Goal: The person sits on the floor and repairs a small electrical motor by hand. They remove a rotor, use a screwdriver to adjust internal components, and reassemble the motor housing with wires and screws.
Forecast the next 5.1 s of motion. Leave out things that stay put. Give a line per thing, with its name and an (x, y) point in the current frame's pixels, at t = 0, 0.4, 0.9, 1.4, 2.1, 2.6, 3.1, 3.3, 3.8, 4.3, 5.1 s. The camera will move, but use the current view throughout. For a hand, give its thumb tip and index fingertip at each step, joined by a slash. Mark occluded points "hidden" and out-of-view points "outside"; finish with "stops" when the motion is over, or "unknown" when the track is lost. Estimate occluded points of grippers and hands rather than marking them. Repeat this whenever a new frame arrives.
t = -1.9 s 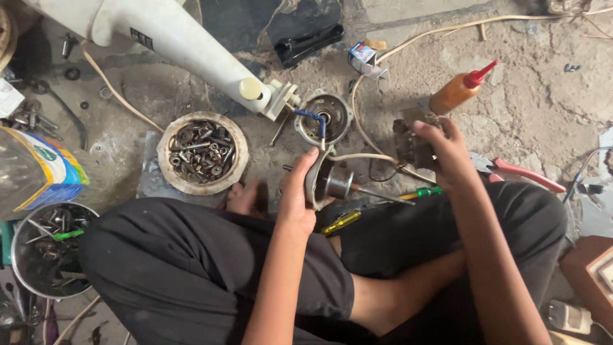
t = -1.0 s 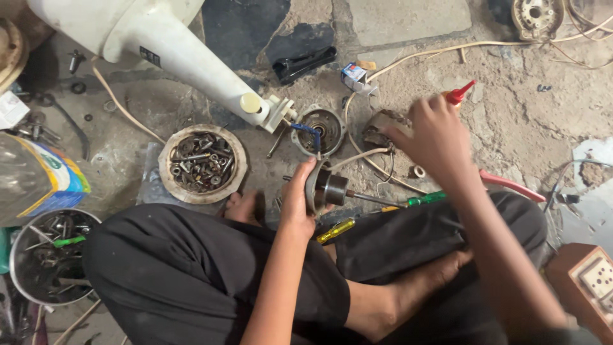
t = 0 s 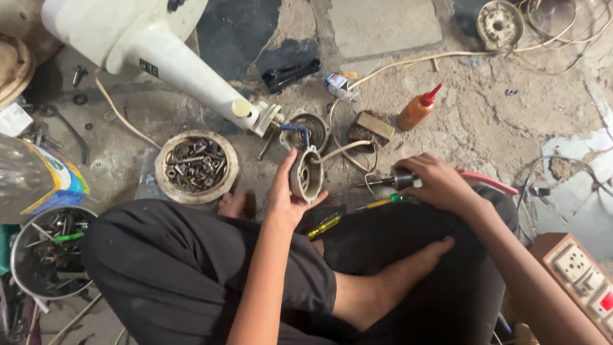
rotor with steel shaft: (402, 178) (388, 157) stops
round metal motor end cover: (307, 175) (306, 175) (308, 172) (307, 174) (304, 172) (303, 173) (305, 170) (304, 171) (305, 172) (321, 169) (322, 173)
cream sleeved motor lead wire: (338, 150) (333, 150) (330, 146) (327, 143) (329, 145) (328, 144) (336, 141) (333, 142) (331, 143) (335, 141) (333, 146)
left hand: (292, 153)/(306, 157) (292, 151)/(308, 160) (292, 150)/(311, 158) (301, 156)/(305, 154) (277, 160)/(297, 157) (275, 160)/(295, 156) (278, 159)/(299, 155) (275, 159)/(298, 155) (282, 156)/(300, 156) (300, 153)/(316, 153) (300, 155)/(321, 156)
right hand: (405, 194)/(399, 166) (386, 164)/(372, 137) (359, 152)/(347, 134) (360, 152)/(345, 129) (416, 133)/(412, 125) (375, 153)/(363, 154) (374, 137)/(370, 120) (367, 136)/(361, 121) (363, 139)/(360, 126) (363, 138)/(360, 128) (358, 153)/(341, 134)

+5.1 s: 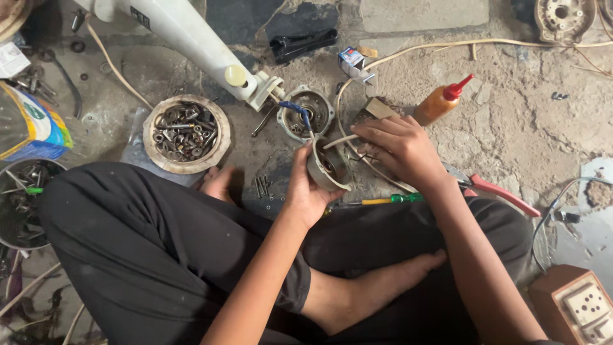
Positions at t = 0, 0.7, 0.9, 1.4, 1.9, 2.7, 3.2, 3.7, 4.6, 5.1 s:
round metal motor end cover: (328, 166) (331, 163) (335, 163) (344, 164) (347, 165) (345, 162) (347, 162) (345, 164) (344, 162) (353, 162)
cream sleeved motor lead wire: (341, 140) (332, 144) (336, 144) (346, 145) (346, 146) (354, 142) (354, 142) (344, 144) (355, 140) (351, 143)
left hand: (304, 144)/(330, 146) (305, 144)/(334, 143) (310, 143)/(338, 144) (320, 146)/(347, 146) (322, 145)/(348, 145) (322, 142)/(346, 145) (323, 142)/(344, 146) (326, 142)/(350, 145) (320, 141)/(346, 142) (326, 141)/(351, 142)
right hand: (370, 152)/(352, 127) (360, 165)/(340, 136) (354, 155)/(347, 138) (361, 170)/(349, 138) (362, 167)/(356, 146) (381, 162)/(372, 156) (371, 155)/(375, 147) (352, 165)/(354, 156) (377, 153)/(372, 123) (368, 150)/(364, 140)

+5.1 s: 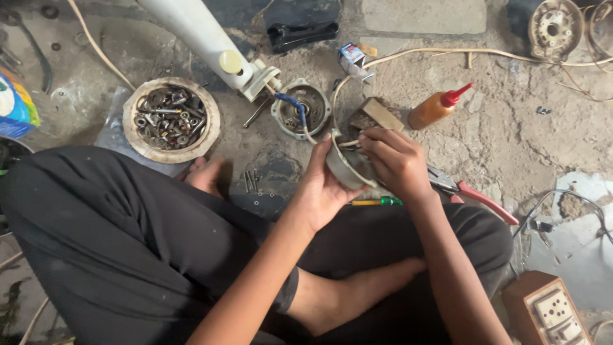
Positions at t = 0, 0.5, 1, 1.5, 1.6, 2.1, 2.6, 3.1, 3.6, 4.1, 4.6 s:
round metal motor end cover: (349, 163) (347, 168) (348, 171) (356, 168) (359, 169) (367, 157) (382, 151) (384, 135) (380, 155) (387, 145) (391, 144)
cream sleeved motor lead wire: (349, 144) (349, 145) (351, 146) (338, 145) (334, 147) (336, 148) (346, 146) (345, 148) (353, 148) (359, 150) (333, 146)
left hand: (323, 140)/(347, 142) (328, 154)/(345, 148) (331, 156)/(348, 153) (342, 159)/(350, 152) (347, 161)/(349, 153) (335, 157)/(340, 138) (333, 157)/(330, 151) (351, 165)/(341, 148) (345, 151)/(349, 147) (349, 153)/(350, 152) (329, 157)/(328, 163)
right hand: (365, 152)/(363, 142) (359, 159)/(359, 143) (351, 154)/(364, 140) (387, 159)/(390, 131) (381, 187)/(392, 150) (396, 143)/(385, 146) (412, 124)/(406, 137) (391, 99)/(383, 108) (353, 182)/(400, 124) (372, 172)/(401, 120) (371, 177)/(402, 114)

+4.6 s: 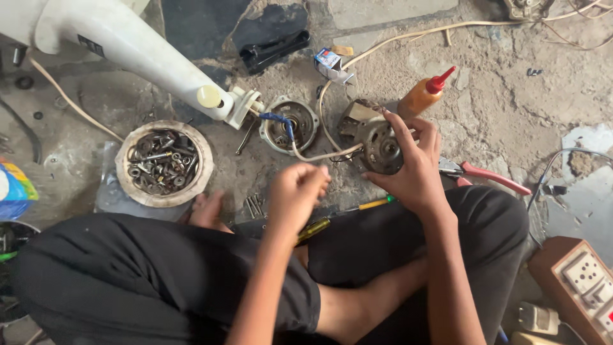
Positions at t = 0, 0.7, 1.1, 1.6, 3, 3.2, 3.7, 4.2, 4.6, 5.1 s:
round metal motor end cover: (382, 146) (382, 147) (379, 146) (380, 147) (376, 147) (380, 147) (335, 180) (333, 180) (345, 182) (345, 178)
left hand: (324, 169)/(324, 174) (342, 164)/(343, 161) (338, 157)/(342, 157) (334, 155)/(338, 151) (327, 159)/(328, 154) (329, 157)/(333, 153) (308, 154)/(331, 153) (310, 157)/(330, 152) (327, 155)/(338, 151) (325, 155)/(339, 150)
right hand: (369, 180)/(387, 115) (366, 178)/(386, 118) (365, 176)/(388, 119) (365, 170)/(385, 120) (369, 175)/(382, 123) (364, 177)/(379, 128) (376, 172)/(380, 164) (345, 164)/(355, 160) (339, 159)/(346, 156) (346, 153)/(350, 152)

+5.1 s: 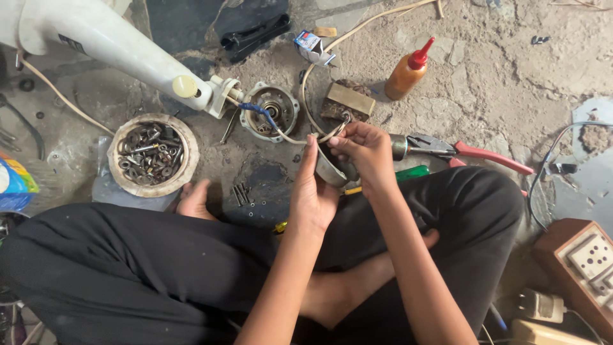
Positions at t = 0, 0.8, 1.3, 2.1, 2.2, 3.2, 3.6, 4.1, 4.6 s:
square motor stator with windings: (348, 103) (348, 103) (348, 103) (348, 103) (348, 103) (348, 103) (348, 103) (338, 99) (310, 153)
round metal motor end cover: (331, 164) (341, 157) (332, 150) (344, 149) (345, 148) (358, 104) (358, 102) (368, 98) (336, 132)
cream sleeved motor lead wire: (324, 139) (310, 143) (292, 143) (307, 143) (309, 142) (312, 135) (312, 135) (312, 135) (308, 130)
left hand: (309, 142)/(325, 137) (321, 130)/(330, 132) (293, 140)/(307, 142) (302, 131)/(301, 136) (302, 131)/(301, 138) (300, 156)/(300, 161) (311, 110)/(329, 72) (341, 123)/(350, 88) (315, 134)/(334, 113)
right hand: (334, 139)/(338, 138) (342, 150)/(342, 135) (338, 154)/(336, 135) (335, 170)/(350, 136) (339, 165)/(348, 128) (345, 149)/(378, 74) (342, 137)/(376, 74) (349, 137)/(379, 70) (341, 171)/(336, 98)

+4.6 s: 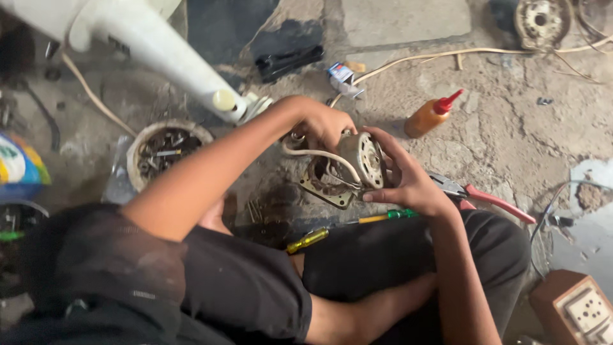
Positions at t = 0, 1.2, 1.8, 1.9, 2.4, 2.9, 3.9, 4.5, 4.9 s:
square motor stator with windings: (330, 178) (308, 177) (279, 182) (277, 186) (270, 187) (275, 189) (273, 192) (263, 197) (264, 187)
round metal motor end cover: (364, 163) (346, 185) (330, 180) (323, 187) (305, 177) (288, 180) (282, 186) (272, 190) (274, 179)
cream sleeved motor lead wire: (329, 154) (305, 147) (312, 130) (314, 135) (312, 143) (303, 143) (300, 131) (298, 130) (300, 115)
left hand: (337, 160)/(354, 141) (297, 238)/(268, 164) (291, 208)/(270, 161) (290, 208)/(266, 160) (265, 184)/(253, 155) (256, 174)/(266, 160) (245, 166)/(272, 164) (240, 164)/(265, 166) (234, 161)/(264, 162)
right hand: (366, 201)/(368, 129) (362, 172)/(318, 159) (357, 166)/(323, 158) (334, 183)/(324, 152) (300, 208)/(298, 139) (291, 218)/(273, 142) (281, 192)/(271, 153) (270, 188)/(260, 157) (268, 172)/(258, 151)

